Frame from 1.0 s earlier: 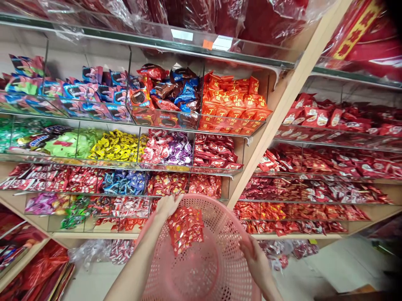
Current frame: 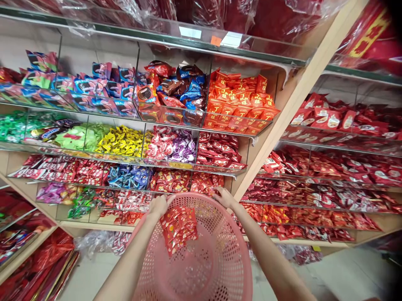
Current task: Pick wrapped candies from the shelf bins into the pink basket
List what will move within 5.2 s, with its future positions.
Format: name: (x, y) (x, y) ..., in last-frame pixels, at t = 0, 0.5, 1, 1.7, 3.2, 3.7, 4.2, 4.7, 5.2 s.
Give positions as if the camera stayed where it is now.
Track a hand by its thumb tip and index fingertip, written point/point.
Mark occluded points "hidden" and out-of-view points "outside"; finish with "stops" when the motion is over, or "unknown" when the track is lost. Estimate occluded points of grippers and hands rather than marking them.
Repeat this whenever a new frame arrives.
pink plastic basket: (190, 254) (189, 253) (191, 246) (191, 246) (190, 242) (191, 246) stops
red wrapped candy: hidden hidden hidden hidden hidden (214, 186) (187, 208) hidden hidden

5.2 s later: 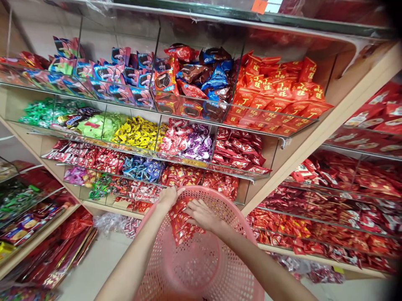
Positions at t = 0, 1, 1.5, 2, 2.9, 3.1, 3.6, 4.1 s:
red wrapped candy with yellow dot: hidden hidden (229, 188) (200, 207) (197, 208) stops
right hand: (186, 223)/(186, 215) (226, 190)/(223, 184) (228, 186)/(228, 189) (206, 199)/(209, 202) (201, 201)/(206, 206) (200, 202)/(206, 206) (196, 211)/(201, 206) (198, 213)/(202, 206)

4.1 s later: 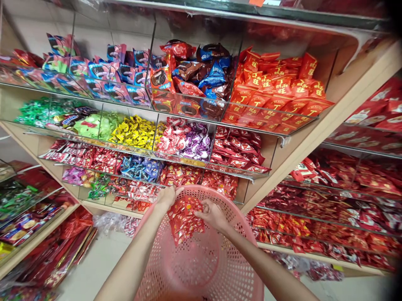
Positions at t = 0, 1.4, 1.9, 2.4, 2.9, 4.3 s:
red wrapped candy with yellow dot: hidden hidden hidden (226, 190) (192, 199) (183, 201)
right hand: (196, 213)/(201, 205) (221, 194)/(226, 195) unknown

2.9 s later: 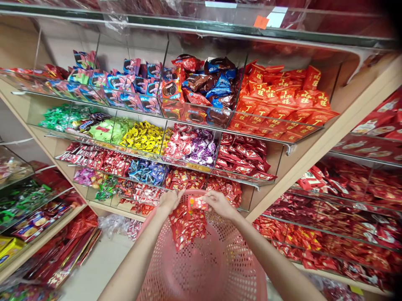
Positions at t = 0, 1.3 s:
red wrapped candy with yellow dot: (197, 203) (188, 205)
left hand: (185, 190)/(177, 196) (188, 197)/(176, 195)
right hand: (203, 197)/(206, 201) (190, 195)/(193, 203)

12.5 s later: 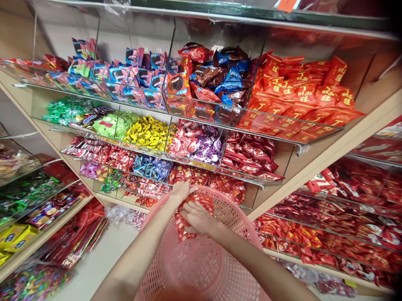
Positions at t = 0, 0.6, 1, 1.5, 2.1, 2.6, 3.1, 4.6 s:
red wrapped candy: hidden hidden hidden hidden hidden hidden (237, 193) (170, 242)
right hand: (186, 229)/(183, 216) (189, 218)/(189, 218) (178, 226)/(176, 225) (162, 250)/(163, 249) (172, 238)/(176, 235) (232, 196)/(235, 196) (234, 194)/(234, 197) (171, 236)/(167, 249)

